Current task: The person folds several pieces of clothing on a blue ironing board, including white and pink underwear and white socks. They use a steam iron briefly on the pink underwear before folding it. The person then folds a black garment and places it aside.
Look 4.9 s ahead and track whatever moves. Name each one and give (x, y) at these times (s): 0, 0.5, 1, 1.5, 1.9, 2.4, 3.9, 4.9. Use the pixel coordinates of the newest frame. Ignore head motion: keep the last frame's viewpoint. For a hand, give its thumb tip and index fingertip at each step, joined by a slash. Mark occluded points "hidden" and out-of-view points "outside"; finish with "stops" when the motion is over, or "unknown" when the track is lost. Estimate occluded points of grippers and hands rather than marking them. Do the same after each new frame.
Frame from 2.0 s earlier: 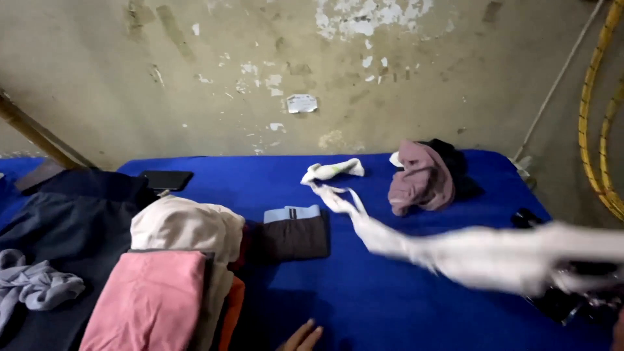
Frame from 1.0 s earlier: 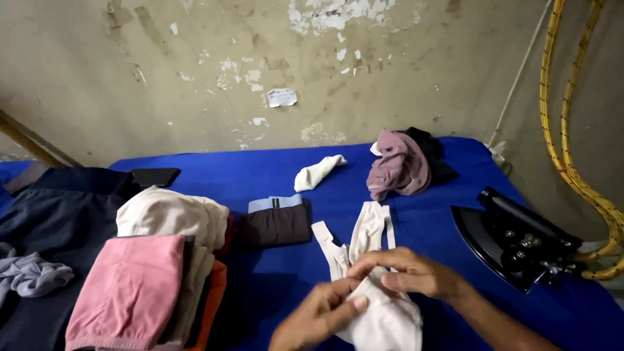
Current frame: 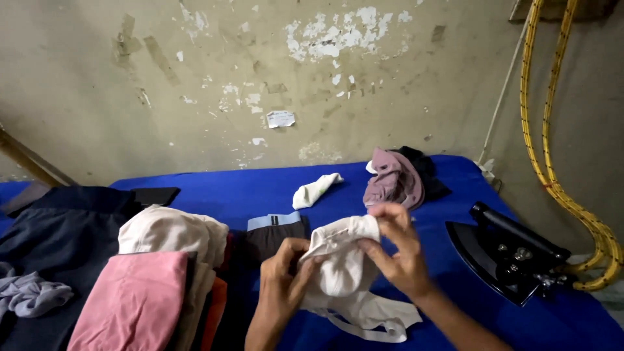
white bra: (343, 268) (348, 263) (350, 266) (347, 269) (328, 240) (311, 232) (327, 285) (323, 288)
left hand: (318, 258)/(310, 253) (329, 247)/(313, 244) (334, 248)/(319, 238) (323, 254)/(339, 224) (312, 210)/(319, 180) (288, 204)/(285, 175) (280, 272)/(281, 256) (281, 273)/(282, 258)
right hand: (361, 243)/(363, 225) (370, 235)/(374, 227) (363, 248)/(375, 207) (371, 257)/(366, 229) (357, 283)/(351, 268) (354, 284)/(352, 280) (426, 301)/(423, 290) (411, 321)/(397, 320)

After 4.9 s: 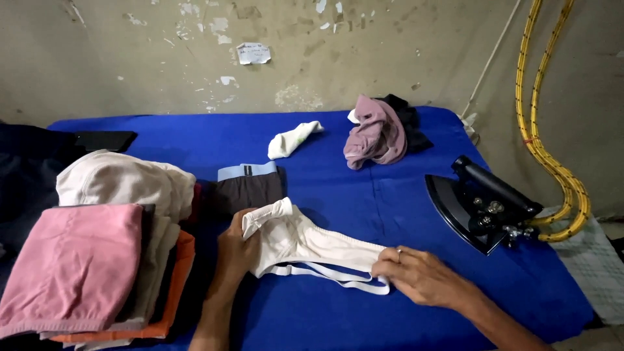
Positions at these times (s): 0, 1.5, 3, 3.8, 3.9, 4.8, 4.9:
white bra: (300, 244) (292, 230) (333, 243) (341, 209) (323, 213) (306, 255) (300, 249)
left hand: (256, 228)/(257, 212) (245, 193)/(244, 176) (336, 273)/(323, 218) (310, 251)/(302, 222) (311, 236)/(304, 208) (286, 233)/(280, 206) (266, 228)/(257, 203)
right hand: (388, 274)/(375, 274) (371, 279)/(383, 277) (349, 217)/(340, 192) (358, 198)/(356, 173) (342, 213)/(335, 183) (325, 234)/(313, 221) (316, 220)/(311, 211)

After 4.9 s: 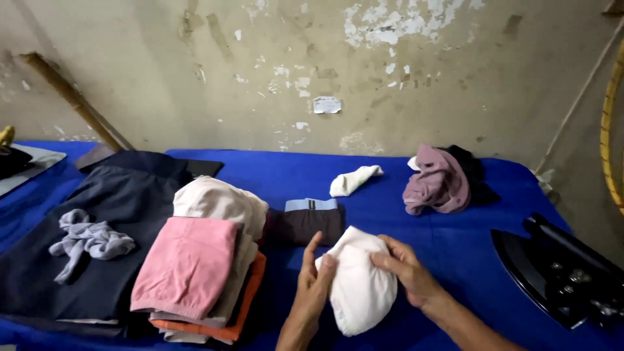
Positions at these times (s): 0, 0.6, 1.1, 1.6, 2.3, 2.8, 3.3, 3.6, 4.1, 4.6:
white bra: (358, 281) (313, 220) (305, 215) (309, 213) stops
mauve pink underwear: (437, 181) (437, 181) (437, 181) (434, 174) (371, 234) (401, 262) (401, 262) (393, 263) (395, 287) (391, 312)
left hand: (327, 257)/(320, 234) (324, 311)/(321, 291) (331, 317)/(329, 302) (330, 313)/(331, 304) (339, 263)/(334, 231) (323, 272)/(318, 263) (365, 277)/(354, 265) (373, 281)/(374, 272) (366, 249)/(367, 240) (385, 254)/(398, 247)
right hand: (373, 256)/(368, 248) (323, 201)/(335, 213) (323, 202)/(330, 204) (439, 183)/(433, 171) (414, 204)/(404, 193) (481, 213)/(466, 199) (454, 232)/(448, 224) (440, 234)/(438, 224) (412, 286)/(395, 285) unknown

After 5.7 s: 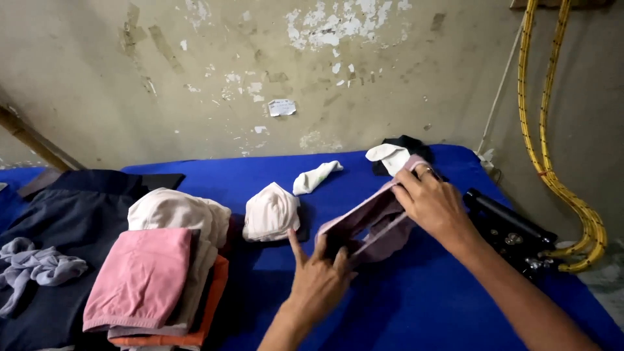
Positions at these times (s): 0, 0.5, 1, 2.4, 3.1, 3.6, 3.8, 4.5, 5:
mauve pink underwear: (375, 224) (391, 232) (395, 99) (351, 274) (342, 268) (348, 287) (349, 284) (354, 224) (371, 230)
left hand: (353, 277)/(354, 247) (361, 276)/(367, 262) (268, 192)/(275, 180) (299, 261)/(298, 249) (314, 318)/(307, 315) (291, 257)/(286, 242) (297, 258)/(288, 252) (270, 217)/(272, 213) (281, 241)/(280, 232)
right hand: (394, 188)/(400, 179) (436, 147)/(432, 139) (522, 154)/(512, 145) (401, 231)/(391, 217) (398, 283)/(405, 290) (391, 234)/(390, 225) (396, 232)/(399, 226) (434, 189)/(436, 187) (456, 174)/(459, 165)

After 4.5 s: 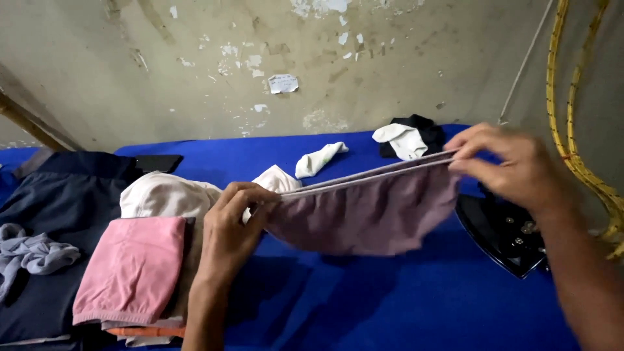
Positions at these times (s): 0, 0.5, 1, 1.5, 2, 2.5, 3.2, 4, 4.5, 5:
mauve pink underwear: (363, 213) (382, 220) (371, 269) (359, 265) (343, 262) (342, 265) (342, 265) (342, 265) (365, 266) (366, 241)
black steam iron: (502, 234) (502, 234) (502, 234) (504, 227) (430, 276) (316, 261) (392, 321) (480, 223) (504, 223) (504, 223)
left hand: (269, 202)/(272, 197) (282, 228)/(280, 219) (281, 221)/(278, 207) (291, 238)/(291, 223) (286, 226)/(281, 226) (251, 219)/(251, 208) (266, 227)/(272, 223) (281, 236)/(283, 227) (310, 235)/(307, 222) (278, 193)/(281, 191)
right hand: (452, 172)/(455, 170) (479, 155)/(483, 145) (440, 177)/(438, 169) (483, 181)/(502, 178) (408, 269)/(404, 251) (278, 240)/(295, 232) (389, 343)/(377, 319) (456, 181)/(473, 195) (407, 206)/(402, 193) (460, 184)/(456, 181)

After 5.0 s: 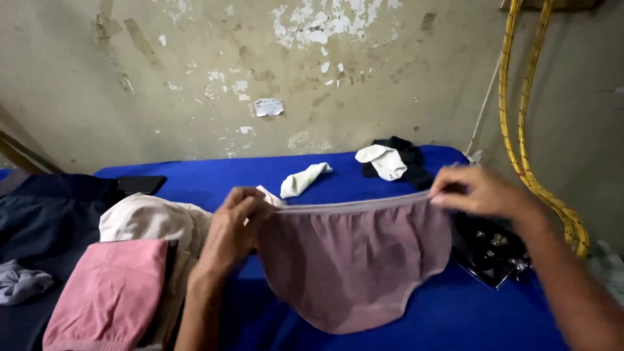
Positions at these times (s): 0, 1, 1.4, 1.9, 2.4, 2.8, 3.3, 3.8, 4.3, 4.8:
mauve pink underwear: (353, 258) (376, 194) (362, 290) (359, 295) (364, 293) (371, 298) (371, 304) (363, 306) (355, 308) (356, 310)
left hand: (268, 214)/(270, 212) (270, 220)/(279, 215) (287, 349)/(295, 343) (309, 303)/(305, 271) (299, 294)/(295, 267) (323, 275)/(321, 254) (317, 280)/(318, 277) (307, 298)/(318, 285) (304, 328)/(313, 301) (285, 299)/(279, 296)
right hand: (438, 203)/(435, 200) (478, 194)/(478, 190) (452, 340)/(446, 329) (337, 248)/(329, 221) (355, 235)/(355, 230) (368, 260)/(360, 250) (391, 277)/(395, 272) (384, 299)/(368, 273) (387, 321)/(366, 290) (343, 325)/(319, 297)

